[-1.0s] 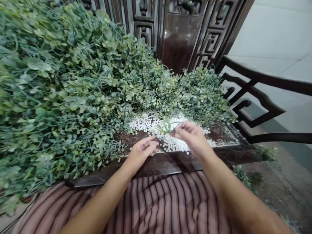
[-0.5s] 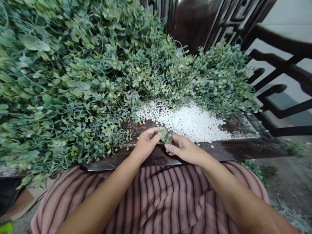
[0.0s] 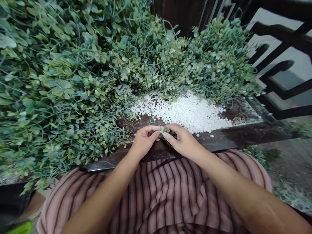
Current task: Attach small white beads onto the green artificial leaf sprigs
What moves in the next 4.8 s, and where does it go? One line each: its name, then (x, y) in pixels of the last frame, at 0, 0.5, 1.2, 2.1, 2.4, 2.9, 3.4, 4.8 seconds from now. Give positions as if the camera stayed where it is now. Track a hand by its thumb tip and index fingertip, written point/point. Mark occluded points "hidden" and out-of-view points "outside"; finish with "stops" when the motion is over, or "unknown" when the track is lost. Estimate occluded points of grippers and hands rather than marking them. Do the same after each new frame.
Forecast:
left hand: (163, 132)/(162, 130) (154, 120)/(156, 119) (161, 131)/(160, 127) (163, 131)/(161, 130) stops
right hand: (164, 134)/(164, 135) (167, 130)/(173, 135) (162, 134)/(165, 140) (165, 135)/(171, 139) stops

